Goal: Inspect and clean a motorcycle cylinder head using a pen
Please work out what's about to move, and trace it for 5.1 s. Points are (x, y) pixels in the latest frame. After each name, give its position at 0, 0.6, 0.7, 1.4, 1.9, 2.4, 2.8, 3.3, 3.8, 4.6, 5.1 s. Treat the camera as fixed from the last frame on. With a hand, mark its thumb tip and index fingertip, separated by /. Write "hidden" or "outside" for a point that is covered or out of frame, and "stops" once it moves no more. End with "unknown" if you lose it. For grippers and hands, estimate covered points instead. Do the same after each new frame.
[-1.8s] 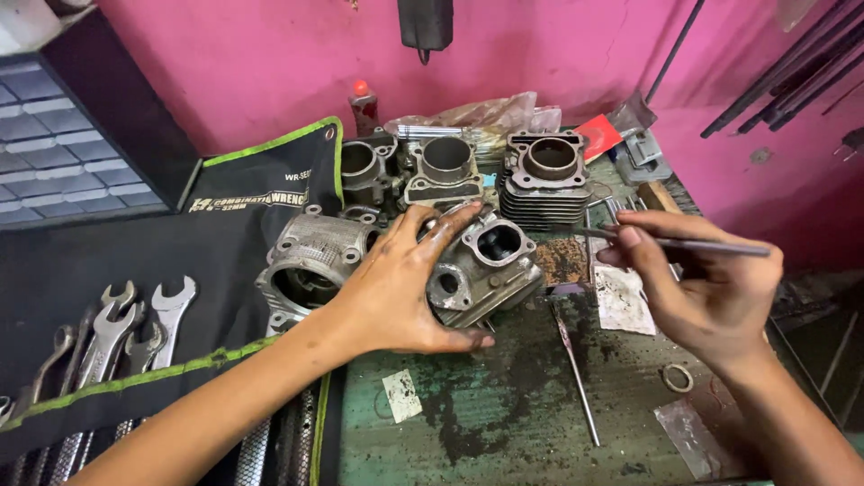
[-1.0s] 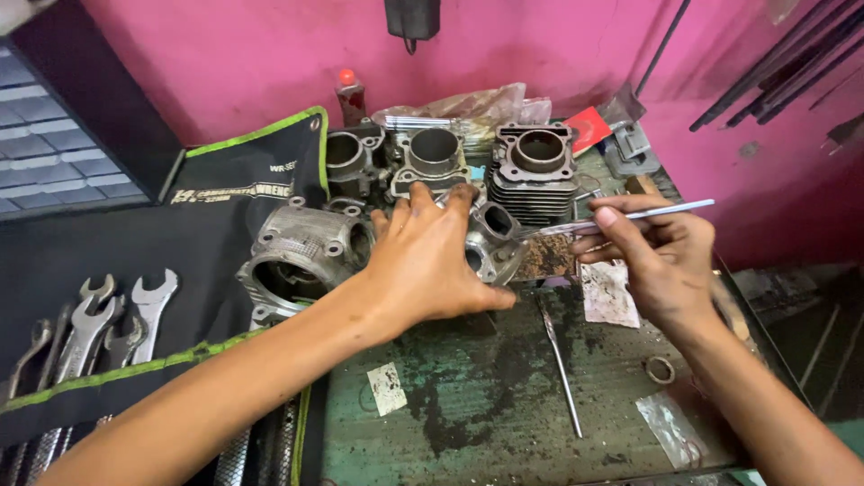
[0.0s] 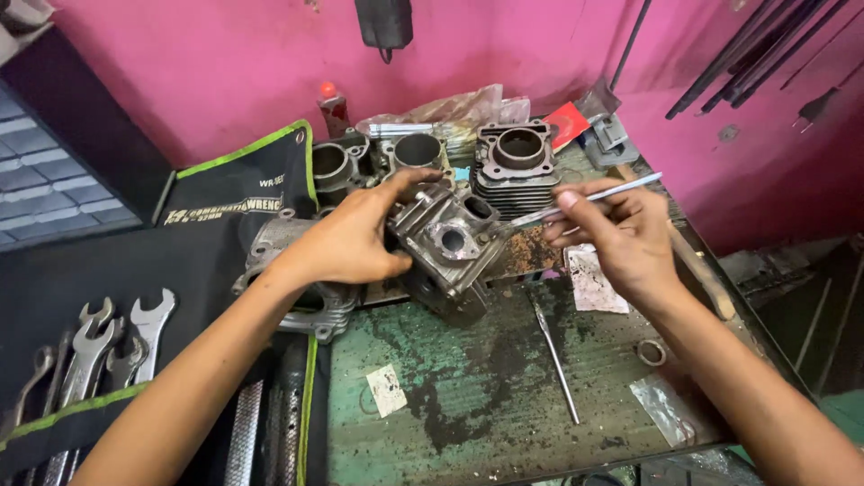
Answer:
thin silver pen-like brush: (583, 201) (581, 204) (588, 196) (580, 188) (586, 198) (600, 194) (589, 201) (586, 205) (593, 198) (600, 202) (583, 210)
left hand: (408, 261)/(438, 169) (392, 250)/(415, 197) stops
right hand: (562, 200)/(556, 193) (556, 206)/(550, 199) (559, 196)/(556, 189) (538, 203)/(549, 192) (548, 209)/(561, 200) (553, 205)/(567, 192) (550, 206)/(565, 196) (543, 216)/(559, 207) (551, 207)/(567, 197) (549, 208)/(566, 203) (536, 224)/(552, 217)

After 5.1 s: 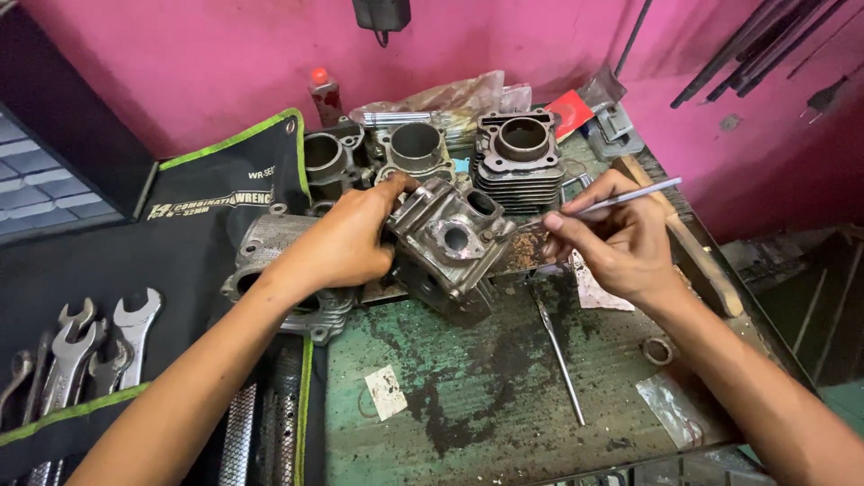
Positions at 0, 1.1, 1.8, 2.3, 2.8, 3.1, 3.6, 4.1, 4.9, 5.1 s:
right hand: (545, 221)/(562, 214) (549, 203)/(566, 192) (564, 198)/(581, 190) (545, 205)/(565, 205) (538, 220)/(559, 211) (536, 223)/(556, 216) (555, 207)/(576, 200) (542, 219)/(561, 210) (533, 225)/(558, 222) (528, 213)/(557, 211)

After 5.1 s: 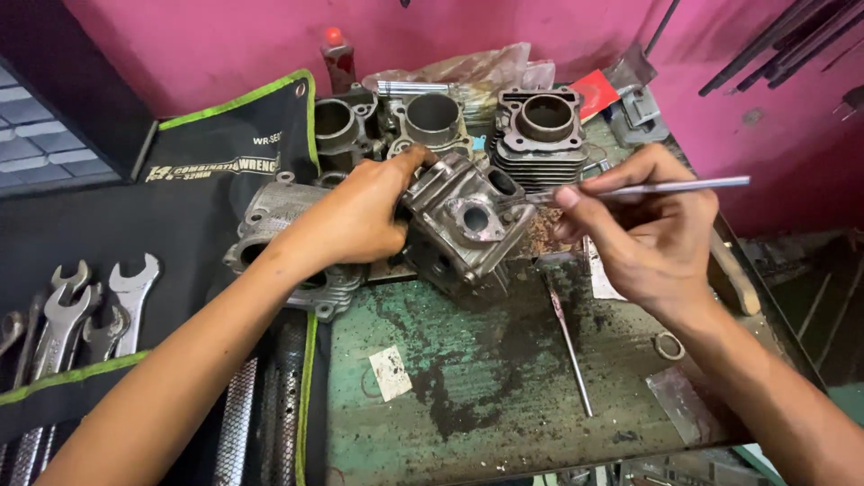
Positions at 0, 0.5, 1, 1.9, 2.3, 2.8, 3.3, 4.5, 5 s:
grey metal motorcycle cylinder head: (464, 225) (464, 224) (466, 225) (463, 228) (492, 240) (510, 242) (483, 222) (449, 235) (448, 231)
thin silver pen-like brush: (624, 192) (600, 199) (599, 210) (618, 190) (637, 197) (691, 180) (672, 182) (618, 175) (636, 169)
left hand: (388, 223)/(431, 166) (385, 225)/(433, 165) (389, 223)/(428, 158) (399, 223)/(426, 145) (437, 228)/(463, 199) (525, 251)/(500, 236) (488, 191)/(458, 226) (415, 249)/(427, 254) (419, 253)/(430, 256)
right hand: (558, 195)/(590, 194) (542, 211)/(562, 209) (540, 227)/(568, 221) (563, 196)/(585, 192) (585, 209)/(614, 197) (639, 181)/(665, 179) (632, 181)/(647, 175) (566, 182)/(584, 171) (597, 171)/(613, 164)

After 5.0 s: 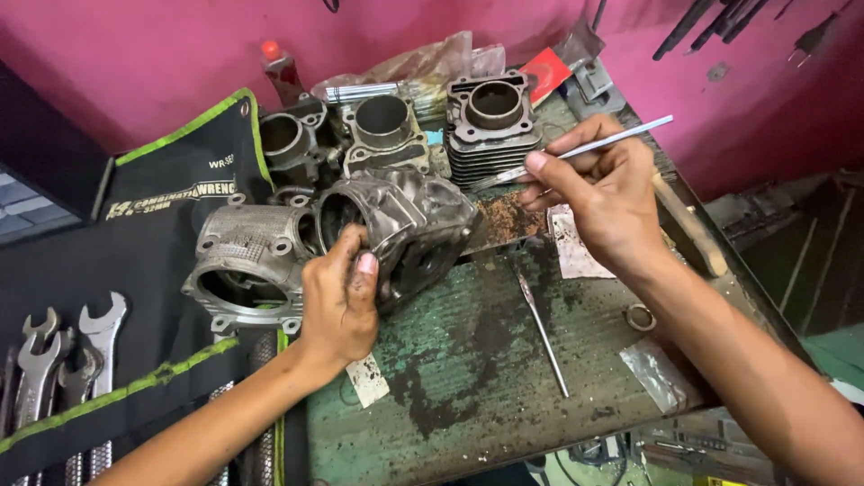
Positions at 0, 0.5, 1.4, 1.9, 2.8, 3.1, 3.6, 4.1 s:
grey metal motorcycle cylinder head: (396, 236) (399, 237) (399, 233) (418, 242) (413, 246) stops
thin silver pen-like brush: (570, 153) (560, 166) (571, 204) (553, 204) (525, 206) stops
left hand: (366, 263)/(383, 262) (371, 264)/(386, 267) (386, 235)/(395, 248) (418, 192)/(426, 239) (399, 226)/(408, 233) (395, 264)/(400, 243) (389, 252)/(389, 171) (385, 238)/(389, 185)
right hand: (531, 159)/(549, 150) (517, 179)/(538, 167) (513, 198)/(537, 196) (502, 206)/(524, 200) (493, 215)/(504, 207) (496, 214)/(506, 208) (499, 217)/(509, 212) (500, 207)/(506, 202)

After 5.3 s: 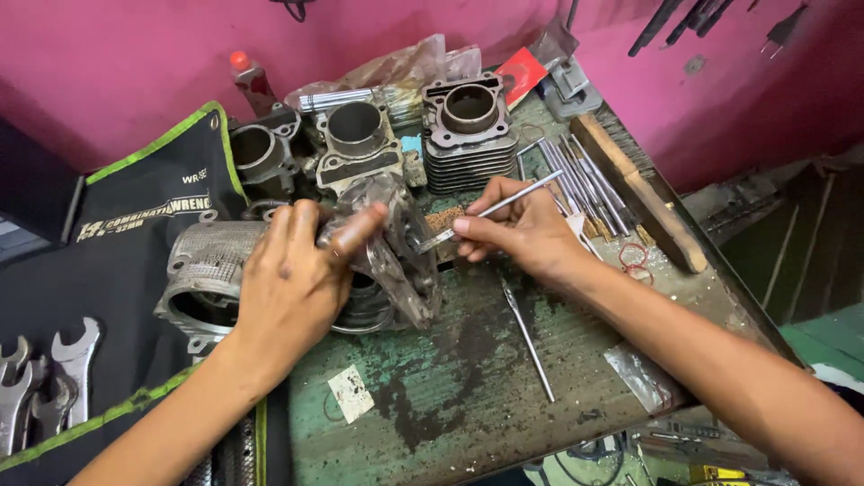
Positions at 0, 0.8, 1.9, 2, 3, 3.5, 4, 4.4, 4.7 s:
grey metal motorcycle cylinder head: (378, 257) (372, 259) (364, 267) stops
thin silver pen-like brush: (489, 212) (493, 196) (484, 215) (489, 210) (493, 207) (501, 205) (500, 203) (489, 227) (489, 246)
left hand: (345, 258)/(370, 220) (372, 288)/(373, 211) (389, 299)/(366, 210) (389, 300)/(367, 211) (390, 299)/(369, 212) (387, 301)/(367, 210) stops
right hand: (457, 227)/(467, 214) (461, 215)/(478, 206) (452, 237)/(467, 228) (454, 235)/(469, 224) (459, 225)/(473, 218) (456, 227)/(476, 215) (461, 226)/(478, 218) (449, 246)/(463, 235) (446, 262)/(460, 253)

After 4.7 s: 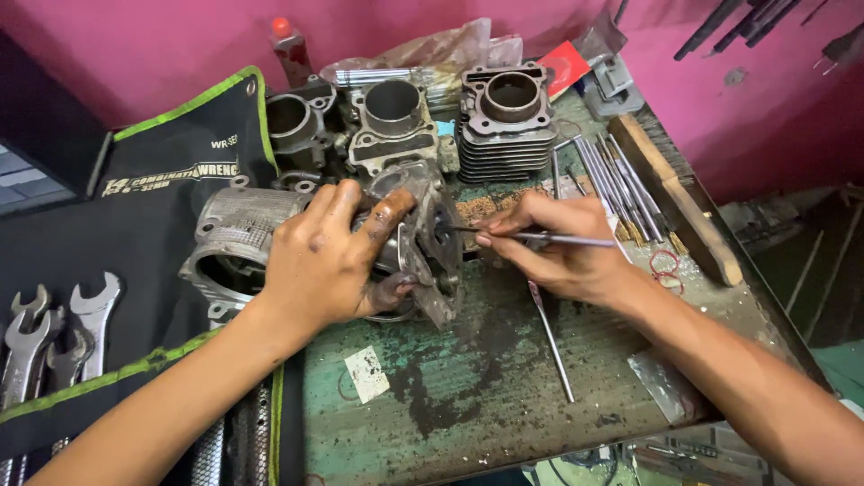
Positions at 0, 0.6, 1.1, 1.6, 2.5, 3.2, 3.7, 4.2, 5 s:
thin silver pen-like brush: (531, 236) (528, 248) (538, 217) (544, 192) (541, 204) (537, 220) (544, 204) (549, 189) (524, 212)
right hand: (483, 248)/(499, 240) (487, 251)/(497, 232) (490, 239)/(498, 226) (507, 207)/(500, 178) (511, 224)/(520, 217) (514, 242)/(527, 234) (511, 221)/(526, 220) (509, 207)/(531, 197) (484, 227)/(508, 218)

